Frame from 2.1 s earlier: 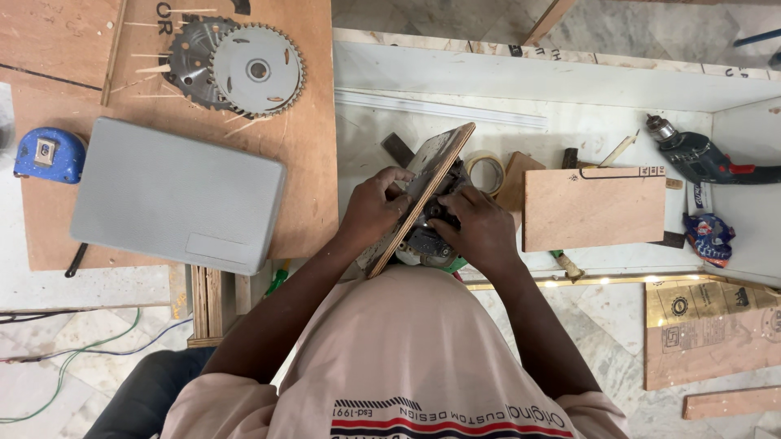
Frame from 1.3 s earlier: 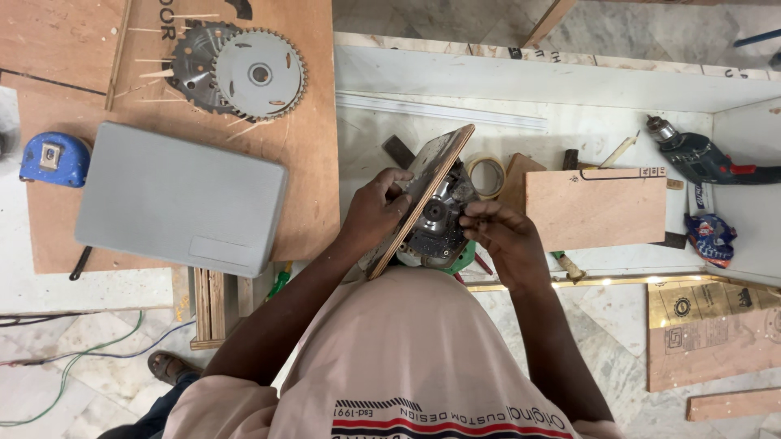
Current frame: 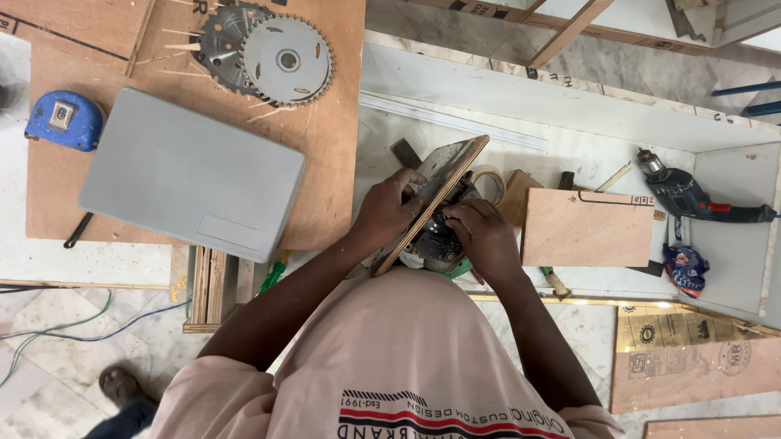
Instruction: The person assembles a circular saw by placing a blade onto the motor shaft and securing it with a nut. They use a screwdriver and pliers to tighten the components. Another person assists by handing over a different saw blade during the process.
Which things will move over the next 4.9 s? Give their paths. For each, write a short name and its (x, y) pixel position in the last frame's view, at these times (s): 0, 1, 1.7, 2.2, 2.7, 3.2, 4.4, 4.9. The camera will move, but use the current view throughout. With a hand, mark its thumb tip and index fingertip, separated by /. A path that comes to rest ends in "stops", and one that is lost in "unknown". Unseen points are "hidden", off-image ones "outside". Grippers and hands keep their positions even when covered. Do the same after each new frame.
right hand: (448, 223)/(447, 211) (448, 222)/(450, 212) (445, 222)/(457, 213) (446, 220)/(459, 218) stops

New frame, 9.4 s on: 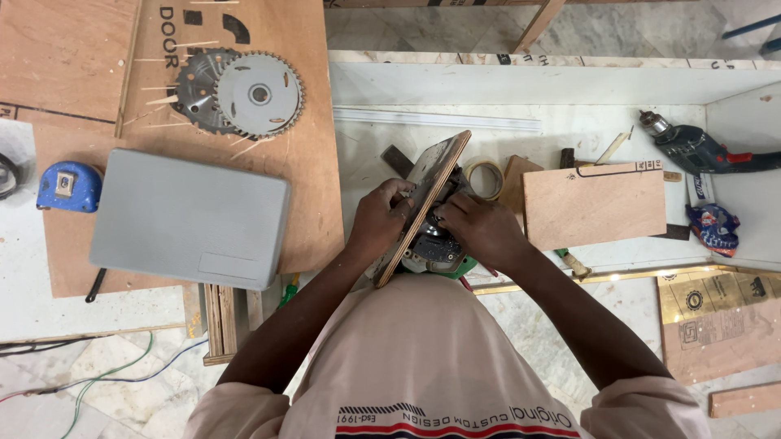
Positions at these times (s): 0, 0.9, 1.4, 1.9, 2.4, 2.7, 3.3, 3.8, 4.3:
circular saw with plywood base: (428, 218) (444, 207) (446, 202) (450, 203) (449, 204) (444, 208) stops
left hand: (410, 203)/(412, 189) (434, 236)/(439, 197) (426, 232)/(439, 200) (427, 234)/(440, 205) (430, 239)/(441, 207) (432, 240)/(440, 214) (427, 237)/(422, 177) (427, 238)/(406, 182) (429, 238)/(407, 186)
right hand: (442, 226)/(442, 212) (459, 215)/(462, 201) (463, 217)/(469, 205) (466, 217)/(470, 204) (448, 229)/(452, 217) (451, 231)/(453, 223) (438, 227)/(456, 226) stops

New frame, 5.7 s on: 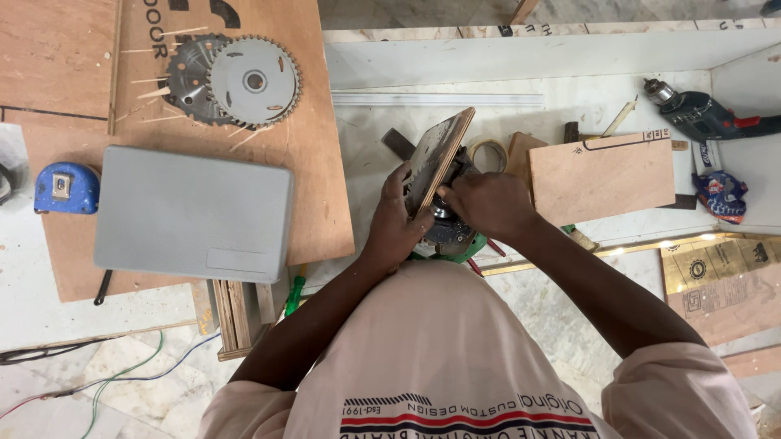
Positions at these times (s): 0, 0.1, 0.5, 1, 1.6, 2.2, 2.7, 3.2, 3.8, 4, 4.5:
circular saw with plywood base: (442, 193) (442, 195) (442, 196) (439, 197) (439, 197) (441, 196) (442, 196) (445, 195) (459, 179) (459, 178) (451, 187)
small dark arbor bolt: hidden hidden hidden hidden hidden hidden hidden (469, 181) (472, 199) stops
left hand: (429, 211)/(406, 162) (429, 210)/(407, 162) (430, 211)/(409, 162) (430, 210)/(406, 163) (430, 210)/(408, 163) (431, 210)/(409, 165) (431, 212)/(411, 167) (432, 211)/(411, 165) (463, 209)/(464, 196) (463, 201)/(461, 192) (435, 204)/(451, 179)
right hand: (448, 196)/(463, 193) (454, 196)/(462, 188) (453, 202)/(464, 200) (459, 205)/(459, 199) (459, 205)/(458, 198) (450, 205)/(457, 193) (449, 204)/(455, 194) (475, 185)/(475, 179) (482, 202)/(476, 193) (480, 200)/(475, 192) (482, 203)/(481, 197)

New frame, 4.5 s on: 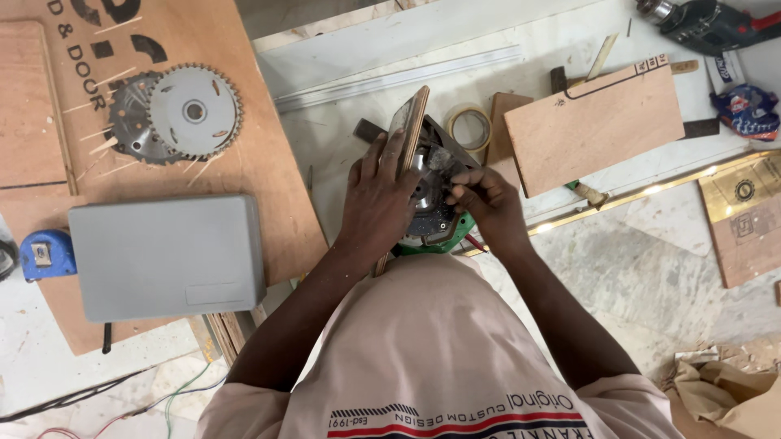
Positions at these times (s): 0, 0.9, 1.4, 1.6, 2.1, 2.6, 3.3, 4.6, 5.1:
circular saw with plywood base: (421, 180) (424, 179) (422, 183) (421, 182) (415, 187) (408, 189) (408, 191) stops
small dark arbor bolt: (449, 189) (449, 188) (435, 189) (425, 185) hidden hidden hidden (422, 190) (413, 193)
dark round flange washer: (419, 191) (424, 192) (374, 156) (366, 171) (363, 185) (370, 189) stops
left hand: (409, 201)/(419, 173) (420, 207)/(416, 175) (378, 172)/(371, 150) (367, 177)/(360, 158) (383, 186)/(374, 167) (385, 190)/(375, 168) (385, 191)/(376, 172) (386, 193)/(380, 174) (388, 193)/(381, 176)
right hand: (458, 189)/(457, 182) (454, 192)/(454, 187) (444, 197)/(445, 186) (435, 196)/(435, 186) (429, 202)/(425, 192) (413, 196)/(431, 190) (410, 199)/(425, 194) (433, 192)/(428, 183) (425, 201)/(414, 188)

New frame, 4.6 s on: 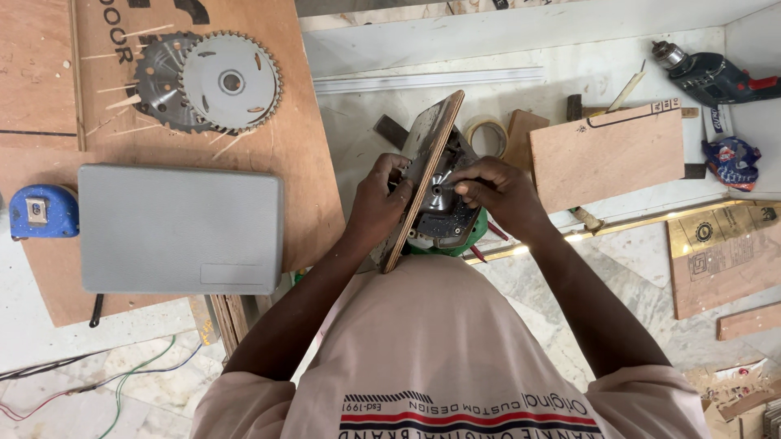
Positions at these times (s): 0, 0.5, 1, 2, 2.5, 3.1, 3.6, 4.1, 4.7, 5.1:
right hand: (458, 188)/(453, 179) (450, 196)/(442, 181) (440, 201)/(437, 185) (443, 200)/(440, 183) (440, 197)/(451, 186) (440, 191)/(459, 192) (442, 202)/(436, 186) (443, 196)/(450, 187) (441, 194)/(442, 186) (440, 196)/(439, 180)

